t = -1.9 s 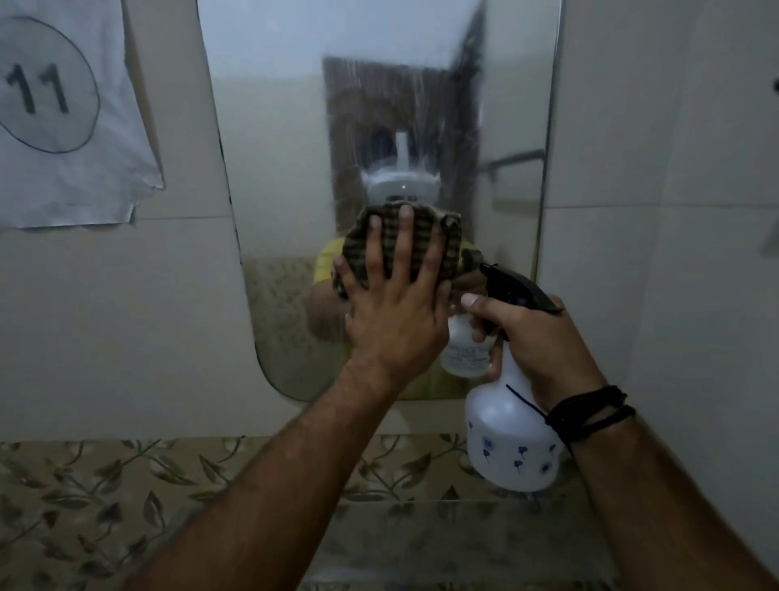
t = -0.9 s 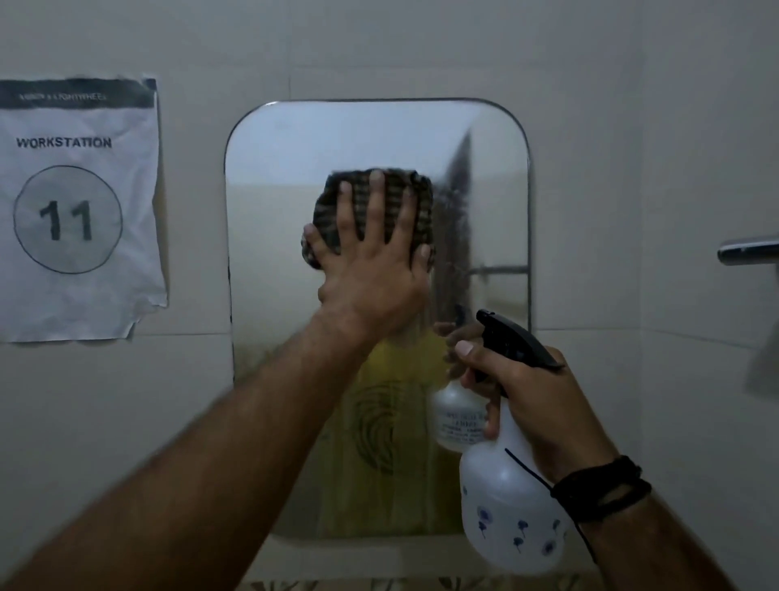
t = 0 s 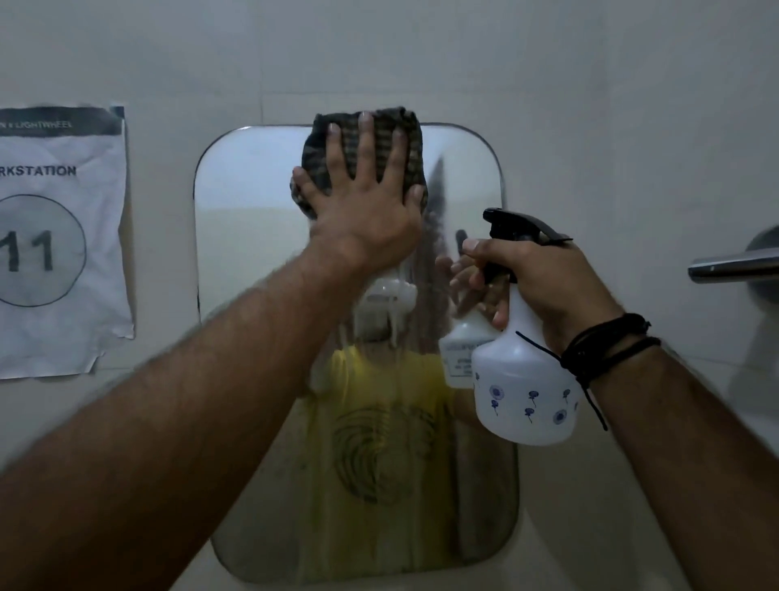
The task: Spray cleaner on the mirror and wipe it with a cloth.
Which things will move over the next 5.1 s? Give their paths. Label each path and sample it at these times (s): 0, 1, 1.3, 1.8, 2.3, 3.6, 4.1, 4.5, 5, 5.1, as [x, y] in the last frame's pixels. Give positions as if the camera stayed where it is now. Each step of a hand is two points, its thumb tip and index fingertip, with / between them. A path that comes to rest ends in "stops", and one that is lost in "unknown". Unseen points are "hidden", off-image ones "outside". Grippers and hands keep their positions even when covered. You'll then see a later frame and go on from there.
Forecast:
dark striped cloth: [362, 161] [444, 176] [451, 182] [442, 232] [459, 289] [458, 397] [446, 395] [363, 253] [233, 195] [236, 195]
white floral spray bottle with black trigger: [523, 347] [581, 402] [595, 411] [596, 443] [582, 471] outside outside [522, 517] [450, 345] [449, 324]
left hand: [418, 186]/[399, 127] [497, 213]/[489, 153] [502, 223]/[499, 164] [492, 274]/[485, 210] [509, 340]/[501, 273] [504, 453]/[498, 381] [491, 452]/[485, 380] [415, 298]/[406, 231] [295, 213]/[261, 160] [298, 211]/[263, 158]
right hand: [467, 245]/[462, 268] [524, 278]/[524, 302] [534, 283]/[536, 308] [531, 311]/[540, 348] [521, 342]/[524, 370] [552, 488]/[565, 526] [524, 463]/[533, 496] [453, 389]/[456, 402] [385, 242]/[387, 268] [386, 226]/[388, 252]

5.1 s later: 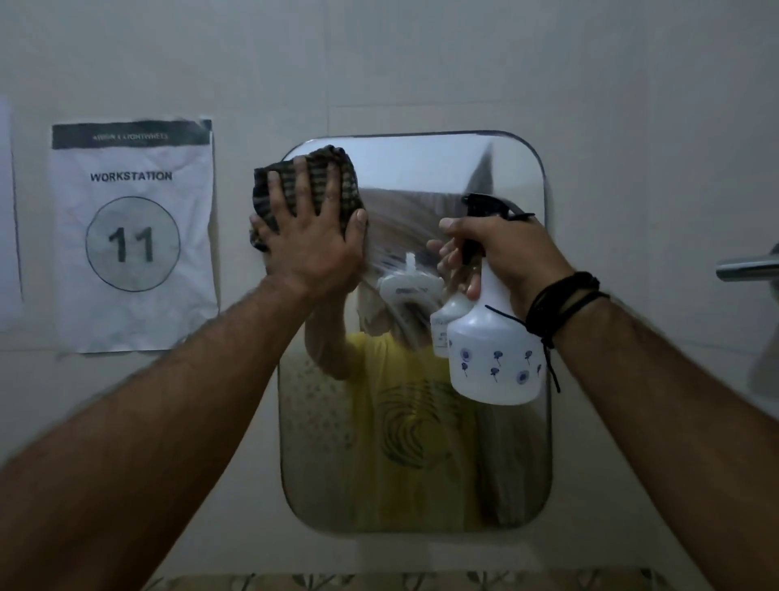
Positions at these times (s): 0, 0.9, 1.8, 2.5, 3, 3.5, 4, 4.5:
dark striped cloth: [307, 197] [434, 200] [463, 263] [330, 305] [391, 352] [504, 374] [310, 397] [376, 453]
white floral spray bottle with black trigger: [495, 313] [546, 343] [589, 399] [499, 430] [588, 477] [665, 517] [534, 517] [578, 552]
left hand: [360, 212]/[330, 164] [478, 234]/[471, 178] [511, 301]/[501, 242] [376, 334]/[361, 283] [441, 384]/[422, 330] [541, 426]/[545, 366] [354, 426]/[338, 376] [419, 490]/[407, 433]
right hand: [442, 227]/[441, 249] [497, 250]/[495, 267] [528, 294]/[526, 306] [438, 332]/[428, 330] [521, 360]/[521, 377] [581, 385]/[584, 404] [470, 402]/[463, 407] [503, 422]/[504, 436]

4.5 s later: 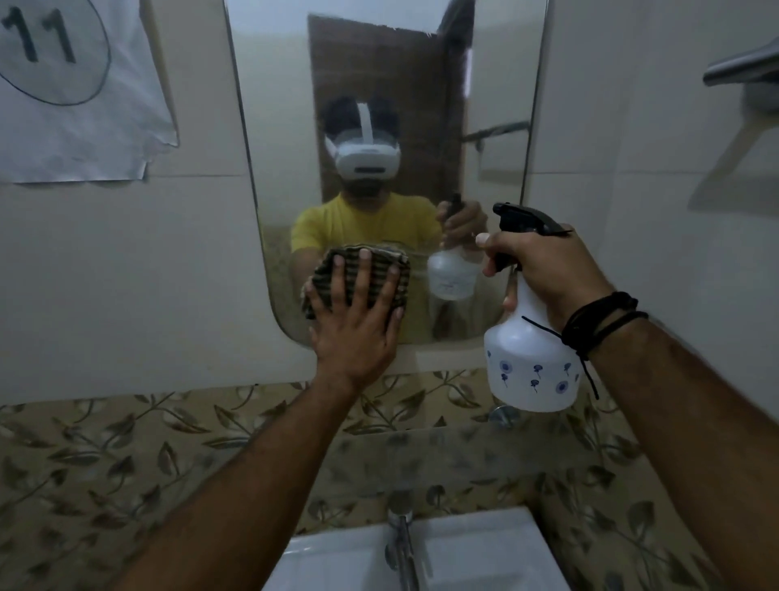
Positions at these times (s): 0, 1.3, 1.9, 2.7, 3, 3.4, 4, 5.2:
dark striped cloth: [359, 283] [319, 329] [287, 277] outside outside outside [497, 186] [343, 343]
white floral spray bottle with black trigger: [531, 325] [470, 423] [442, 386] [464, 247] [506, 247] [557, 278] [582, 340] [422, 437]
left hand: [397, 311]/[387, 265] [345, 358]/[344, 315] [309, 294]/[270, 268] outside outside outside [506, 234]/[519, 204] [352, 377]/[364, 358]
right hand: [481, 235]/[481, 245] [425, 341]/[427, 345] [395, 306]/[399, 324] [410, 146]/[404, 143] [461, 147]/[450, 143] [513, 189]/[512, 206] [543, 248]/[546, 251] [380, 362]/[383, 372]

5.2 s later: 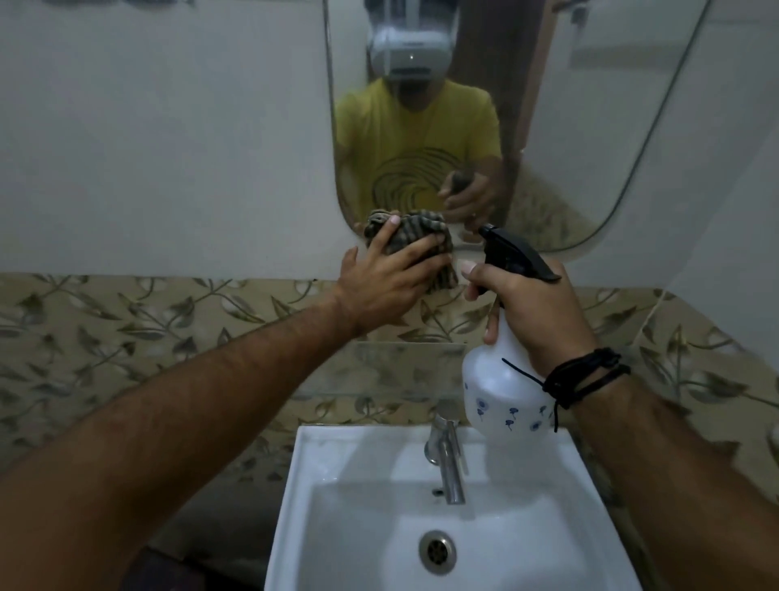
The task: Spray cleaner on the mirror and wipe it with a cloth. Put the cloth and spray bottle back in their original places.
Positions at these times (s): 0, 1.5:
dark striped cloth: [411, 244] outside
white floral spray bottle with black trigger: [509, 349] outside
left hand: [420, 281]/[432, 264] outside
right hand: [468, 263]/[468, 275] outside

